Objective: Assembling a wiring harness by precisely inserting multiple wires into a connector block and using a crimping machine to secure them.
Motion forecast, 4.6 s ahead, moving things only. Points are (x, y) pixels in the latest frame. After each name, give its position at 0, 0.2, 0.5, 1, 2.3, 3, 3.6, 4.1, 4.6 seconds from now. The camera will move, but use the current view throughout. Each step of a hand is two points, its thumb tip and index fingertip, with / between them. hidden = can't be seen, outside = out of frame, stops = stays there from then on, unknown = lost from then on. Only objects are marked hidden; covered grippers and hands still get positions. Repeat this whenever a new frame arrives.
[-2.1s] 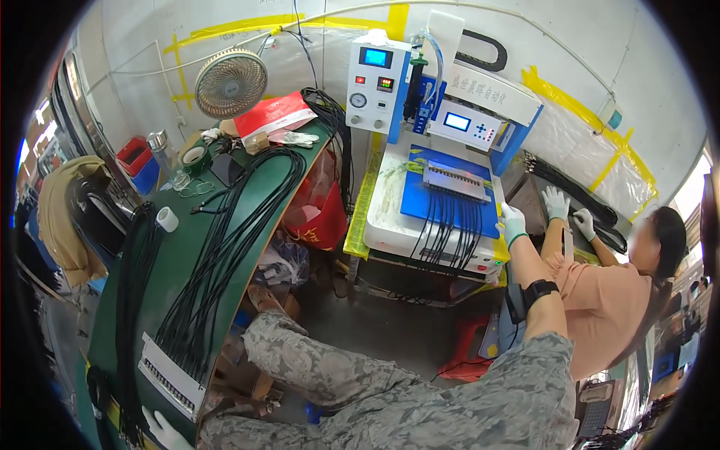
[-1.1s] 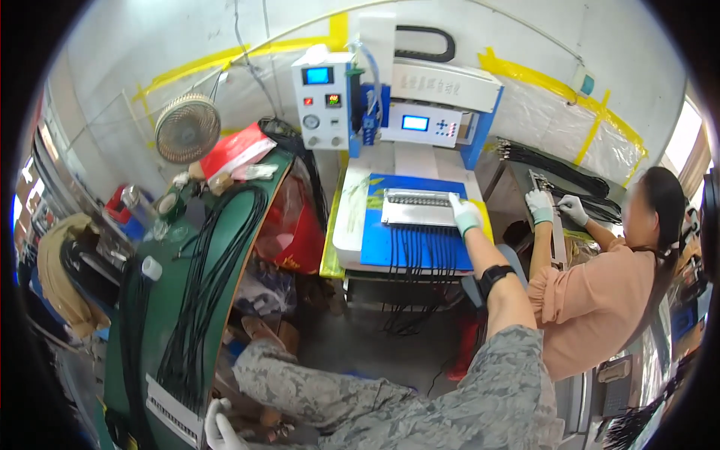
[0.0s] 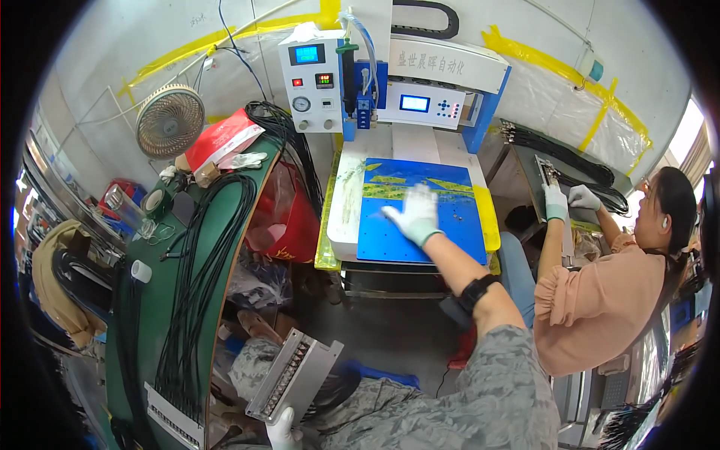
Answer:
metal cable fixture: (296, 377) (298, 373) (299, 375) (303, 374) (307, 371) (308, 370) (287, 376) (204, 396) (209, 381)
metal cable fixture: (174, 418) (174, 418) (174, 418) (174, 418) (174, 418) (174, 418) (174, 418) (174, 418) (163, 409)
bundle of black cables: (334, 388) (340, 381) (353, 377) (352, 380) (353, 381) (355, 377) (337, 386) (262, 379) (261, 373)
bundle of black cables: (202, 287) (202, 287) (202, 287) (202, 287) (202, 287) (202, 287) (202, 287) (202, 287) (192, 310)
left hand: (290, 407)/(292, 400) (293, 406)/(291, 399) (293, 404)/(295, 400) (298, 409)/(289, 392) (303, 407)/(290, 384) (303, 408)/(289, 384) (287, 409)/(280, 390) (213, 423)/(209, 408) (219, 412)/(216, 400)
right hand: (385, 209)/(413, 188) (375, 216)/(397, 191) (403, 209)/(428, 192) (416, 204)/(437, 189) (404, 221)/(419, 199) (385, 231)/(388, 209) (350, 295)/(332, 282) (157, 381)/(142, 366) (154, 398)/(151, 376)

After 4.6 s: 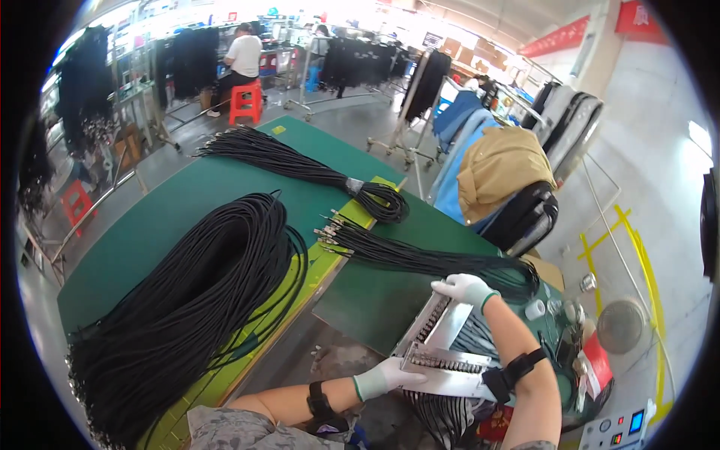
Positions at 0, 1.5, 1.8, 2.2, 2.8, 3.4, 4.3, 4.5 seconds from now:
metal cable fixture: (448, 371) (433, 314) (424, 309) (422, 304) (428, 313) (437, 316) (451, 333) (462, 330)
metal cable fixture: (439, 318) outside outside outside outside stops
bundle of black cables: (441, 416) (426, 388) (418, 385) (413, 390) (418, 396) (428, 396) (452, 376) (452, 370)
bundle of black cables: (478, 335) outside outside outside outside hidden hidden hidden
left hand: (423, 379)/(428, 371) (411, 309)/(416, 303) (401, 302)/(406, 298) (400, 298)/(403, 294) (413, 306)/(415, 305) (414, 307)/(413, 306) (423, 352)/(409, 325) (418, 341)/(419, 301)
right hand: (432, 292)/(445, 290) outside stops

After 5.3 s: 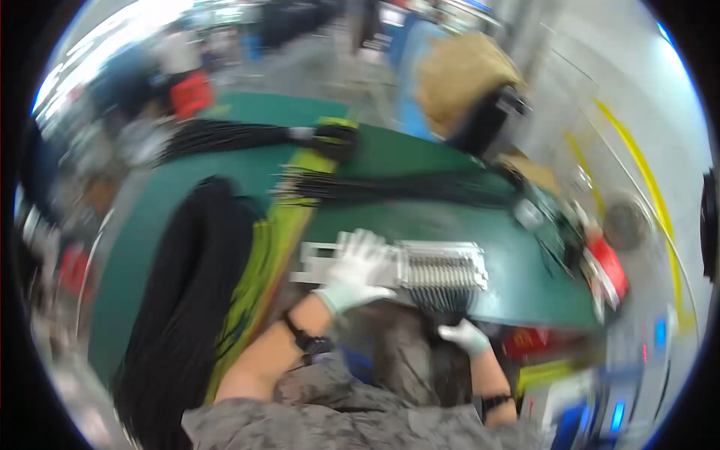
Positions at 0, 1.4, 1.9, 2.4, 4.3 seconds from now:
metal cable fixture: (439, 265) (465, 272) (465, 272) (465, 272) hidden
bundle of black cables: (443, 304) (482, 335) (449, 318) (447, 193) hidden
left hand: (395, 295)/(397, 248) (446, 359)/(483, 313) (426, 244)/(448, 264) (308, 165)/(325, 170) unknown
right hand: (447, 330)/(441, 315) (471, 366)/(457, 371) (470, 357)/(476, 344) (520, 203)/(521, 182) (560, 295)/(586, 293)

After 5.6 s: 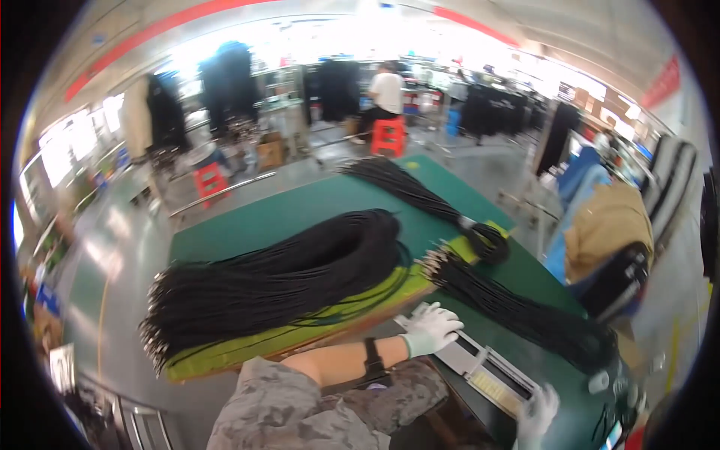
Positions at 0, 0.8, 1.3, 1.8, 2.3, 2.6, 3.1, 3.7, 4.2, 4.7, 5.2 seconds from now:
metal cable fixture: (498, 380) (487, 347) (487, 351) (487, 350) (487, 351) (487, 351) (487, 351) (488, 350) (487, 350) (488, 349) (395, 359)
bundle of black cables: hidden hidden hidden (332, 222) (324, 222) (323, 222) (321, 224) (320, 223) (324, 230) (301, 229) (324, 263)
left hand: (455, 338)/(459, 327) (349, 287)/(351, 271) (377, 238)/(363, 235) (364, 223)/(366, 225) (358, 220)/(363, 221) (356, 223)/(362, 222) (351, 220)/(359, 222) (350, 220)/(357, 222) (373, 223)/(369, 224) (343, 194)/(343, 201) (391, 306)/(385, 291)
right hand: (525, 405)/(534, 393) (525, 348)/(523, 343) (523, 353)/(520, 350) (527, 353)/(522, 349) (528, 353)/(524, 349) (529, 353)/(524, 349) (529, 352)/(524, 348) (529, 353)/(524, 349) (528, 352)/(523, 348) (538, 349)/(534, 342) (387, 269)/(376, 271)

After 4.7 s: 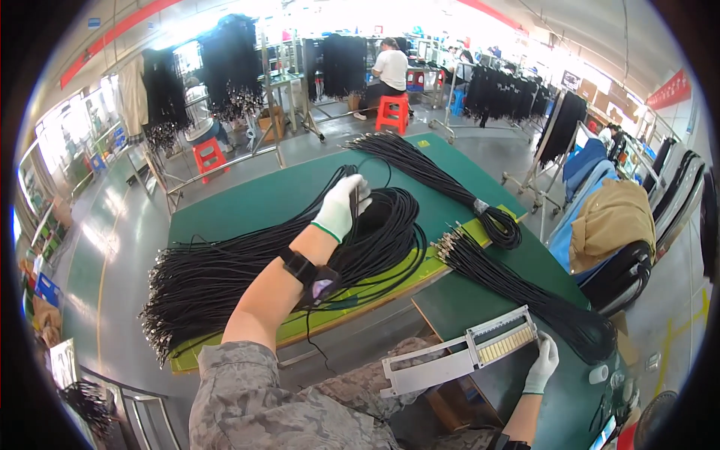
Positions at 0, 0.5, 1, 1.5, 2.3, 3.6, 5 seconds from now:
metal cable fixture: (499, 337) (434, 355) (434, 355) (434, 355) (434, 355) (434, 355) (519, 345)
bundle of black cables: (315, 208) (324, 243) (312, 224) (296, 247) (368, 296) (549, 394) (558, 416)
left hand: (362, 172)/(361, 179) (416, 294)/(408, 277) (357, 281)/(360, 257) (324, 263)/(341, 255) (221, 177)/(226, 163) (501, 362)/(500, 350) (460, 363)/(471, 338)
right hand: (546, 339)/(542, 332) (413, 254)/(398, 256) (392, 235)/(392, 242) (401, 248)/(405, 261) (559, 331)/(552, 322) (543, 418)/(564, 401) (505, 368)/(521, 352)

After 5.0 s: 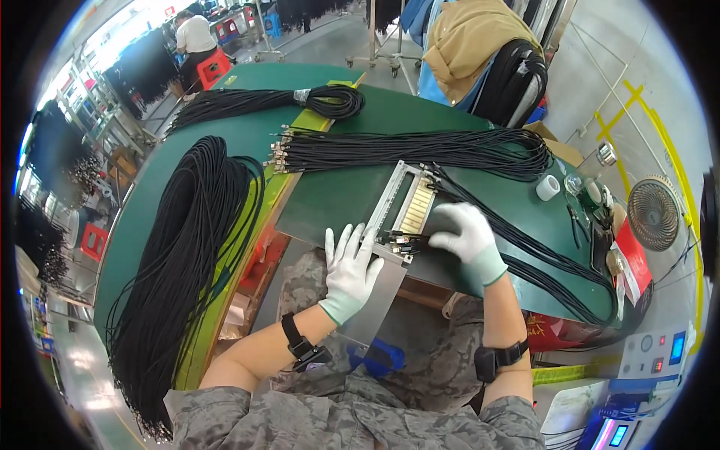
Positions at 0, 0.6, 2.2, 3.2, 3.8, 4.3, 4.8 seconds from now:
metal cable fixture: (403, 214) (421, 216) (406, 213) (412, 205) (406, 202) stops
bundle of black cables: (529, 264) (519, 259) (499, 243) stops
left hand: (379, 260)/(370, 228) (400, 238)/(394, 223) (369, 226)/(369, 219) (413, 271)/(417, 251) (385, 234)/(379, 232) (393, 245)/(386, 244) (394, 243)/(387, 245)
right hand: (434, 236)/(440, 210) (449, 247)/(451, 239) (438, 242)/(442, 239) (434, 252)/(436, 247) (407, 247)/(410, 238) (403, 255)/(407, 245) (399, 254)/(405, 243)

